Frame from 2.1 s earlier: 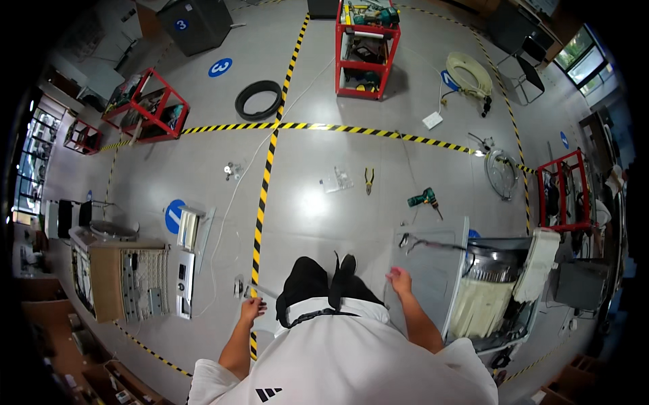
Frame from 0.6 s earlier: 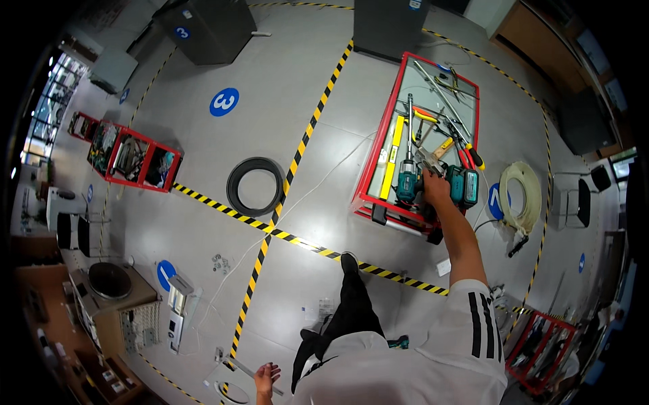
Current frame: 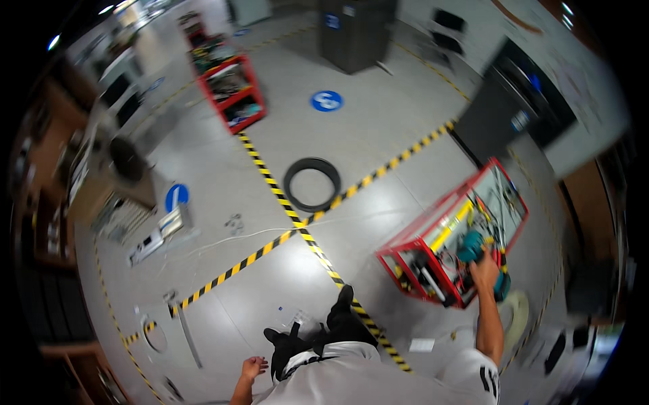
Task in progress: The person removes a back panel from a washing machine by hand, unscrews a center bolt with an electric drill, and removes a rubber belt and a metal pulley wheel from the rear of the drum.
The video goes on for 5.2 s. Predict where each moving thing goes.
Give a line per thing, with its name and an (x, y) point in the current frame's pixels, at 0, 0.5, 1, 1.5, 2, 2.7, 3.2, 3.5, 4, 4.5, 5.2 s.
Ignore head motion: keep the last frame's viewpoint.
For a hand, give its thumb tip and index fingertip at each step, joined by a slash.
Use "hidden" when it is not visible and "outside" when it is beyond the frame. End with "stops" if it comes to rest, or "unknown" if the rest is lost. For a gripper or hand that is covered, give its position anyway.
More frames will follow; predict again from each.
teal cordless impact drill with long socket extension: (474, 246) (291, 288) outside (145, 390) outside outside outside outside outside outside outside
left hand: (261, 357)/(264, 360) (230, 366)/(237, 366) outside outside outside outside outside outside outside outside outside
right hand: (474, 262)/(485, 245) (313, 306)/(317, 304) (184, 403)/(174, 402) (149, 378)/(150, 382) (137, 397)/(140, 398) outside outside outside outside outside outside

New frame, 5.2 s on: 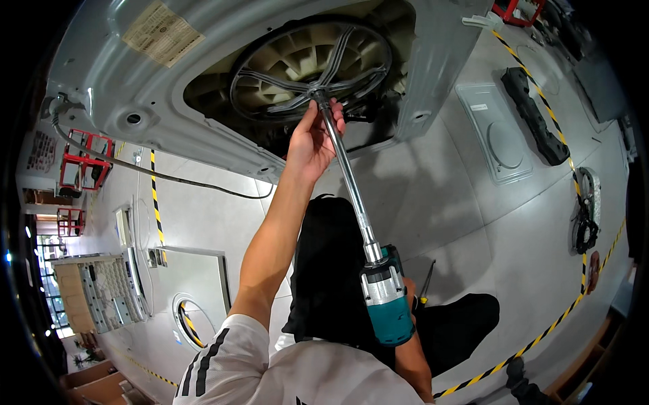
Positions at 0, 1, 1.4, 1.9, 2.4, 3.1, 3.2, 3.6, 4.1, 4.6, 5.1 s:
teal cordless impact drill with long socket extension: (381, 281) (379, 280) (386, 283) (397, 278) (394, 274) (395, 273) (395, 273) (395, 275) (395, 273) (396, 277) (398, 279)
left hand: (313, 101)/(333, 100) (316, 97)/(339, 94) (311, 100)/(340, 102) (391, 331)/(388, 270) (393, 314)/(387, 268) (394, 321)/(385, 270) (394, 321)/(385, 270) (392, 320)/(385, 272) (392, 316)/(387, 271) (395, 322)/(390, 271) (395, 322)/(392, 278)
right hand: (380, 277)/(374, 279) (376, 282)/(374, 280) (368, 290)/(370, 286) (384, 293)/(381, 285) (384, 294)/(380, 288) (385, 295)/(381, 291) (384, 294)/(381, 291) (384, 295)/(380, 293) (393, 288)/(386, 289) stops

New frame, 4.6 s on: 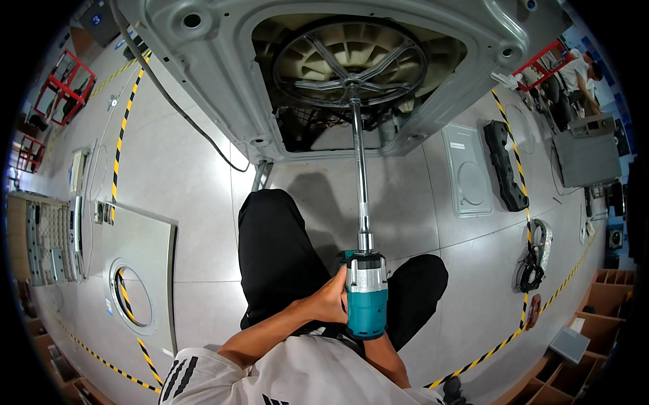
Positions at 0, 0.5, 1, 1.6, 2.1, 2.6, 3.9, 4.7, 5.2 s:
teal cordless impact drill with long socket extension: (366, 273) (368, 275) (368, 275) (361, 279) (361, 295) (379, 298) (321, 285) (305, 260) (283, 259)
small metal bolt: hidden hidden hidden (350, 86) (327, 96) (288, 180) (184, 395) (178, 299) (173, 284)
left hand: (362, 316)/(365, 264) (363, 316)/(365, 272) (360, 320)/(368, 265) (338, 83)/(355, 92) (322, 94)/(332, 92) (280, 172)/(290, 171) (183, 401)/(176, 391) (173, 305)/(174, 296) (171, 289)/(172, 282)
right hand: (360, 286)/(354, 287) (360, 286)/(355, 289) (361, 285)/(357, 289) (370, 282)/(354, 283) (352, 292)/(344, 291) (368, 306)/(365, 297) (321, 300)/(326, 301) (306, 276)/(309, 276) (281, 277)/(287, 275)

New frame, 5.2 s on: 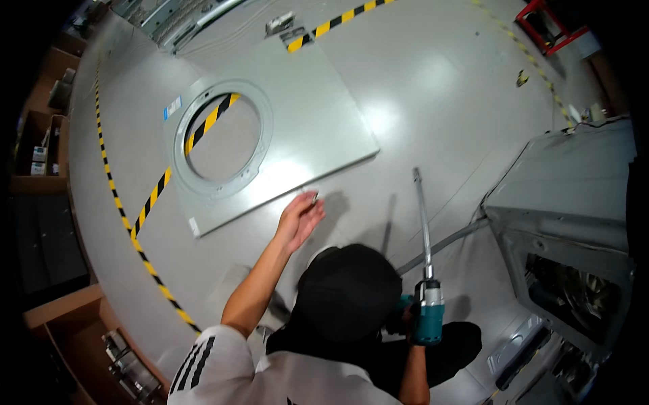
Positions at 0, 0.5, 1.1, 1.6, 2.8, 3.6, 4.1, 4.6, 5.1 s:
teal cordless impact drill with long socket extension: (429, 294) (462, 297) (462, 299) (427, 276) hidden hidden (542, 22) (514, 22) (513, 17)
small metal bolt: (314, 198) (231, 278) (233, 325) (251, 264) hidden hidden outside outside outside
left hand: (308, 201)/(314, 194) (239, 278)/(240, 269) (239, 322)/(234, 321) (250, 264)/(250, 257) (30, 266)/(67, 226) unknown
right hand: (412, 302)/(415, 305) (426, 300)/(427, 300) (430, 294)/(431, 293) (405, 302)/(406, 296) unknown

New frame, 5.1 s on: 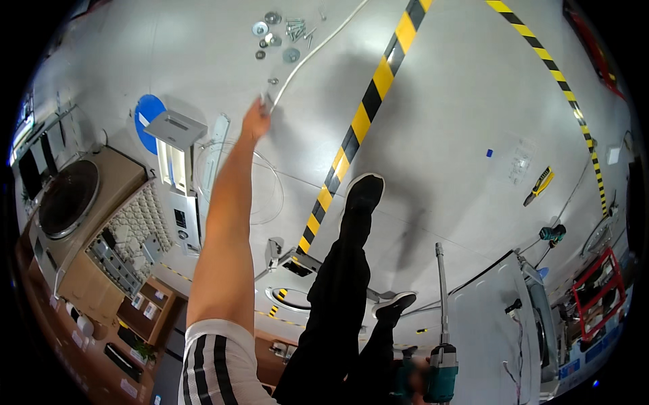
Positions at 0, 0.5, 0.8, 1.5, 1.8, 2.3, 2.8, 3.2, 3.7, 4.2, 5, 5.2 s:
teal cordless impact drill with long socket extension: (442, 360) (415, 360) (409, 379) (359, 378) (358, 378) (394, 385) (420, 353) (439, 326) (447, 318) (447, 315) (453, 355) (453, 355)
left hand: (266, 113)/(261, 97) (313, 266)/(310, 251) (345, 340)/(337, 327) (419, 346)/(413, 338) (407, 384)/(410, 376) (418, 393)/(418, 388) (436, 375)/(438, 369) (471, 358)/(473, 350) (472, 356)/(474, 350) (472, 363)/(475, 358) (479, 367)/(481, 362) (479, 368)/(480, 363)
right hand: (416, 367)/(419, 360) (408, 384)/(410, 377) (404, 399)/(410, 392) (354, 395)/(354, 392) (351, 392)/(351, 388) (386, 397)/(391, 393) (414, 364)/(422, 362) (432, 332)/(440, 333) (437, 320)/(446, 324) (438, 318)/(445, 319) (473, 347)/(477, 344) (481, 354)/(487, 348)

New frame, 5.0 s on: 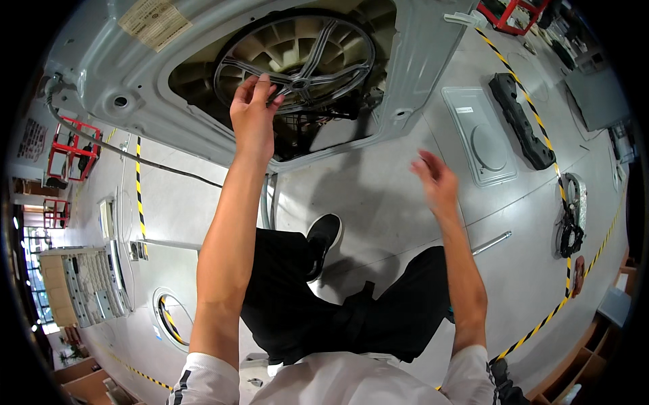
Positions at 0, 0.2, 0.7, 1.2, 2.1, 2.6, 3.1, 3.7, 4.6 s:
spoked metal pulley wheel: (299, 78) (295, 79) (297, 79) (298, 80) (299, 80) (297, 72) (299, 71) (294, 76) (286, 66)
left hand: (264, 76)/(261, 76) (260, 72)/(260, 78) (267, 69)/(259, 81) (264, 68)/(259, 79) (278, 64)/(269, 53) (295, 40)/(318, 16) (289, 32)/(313, 14) (315, 59)/(337, 42) (358, 56)/(358, 49)
right hand: (422, 163)/(421, 152) (358, 104)/(364, 93) (330, 73)/(329, 80) (360, 91)/(372, 86) (370, 70)/(372, 75) (359, 74)/(366, 73) (361, 72)/(366, 72) (364, 62)/(370, 60) (359, 76)/(367, 68)

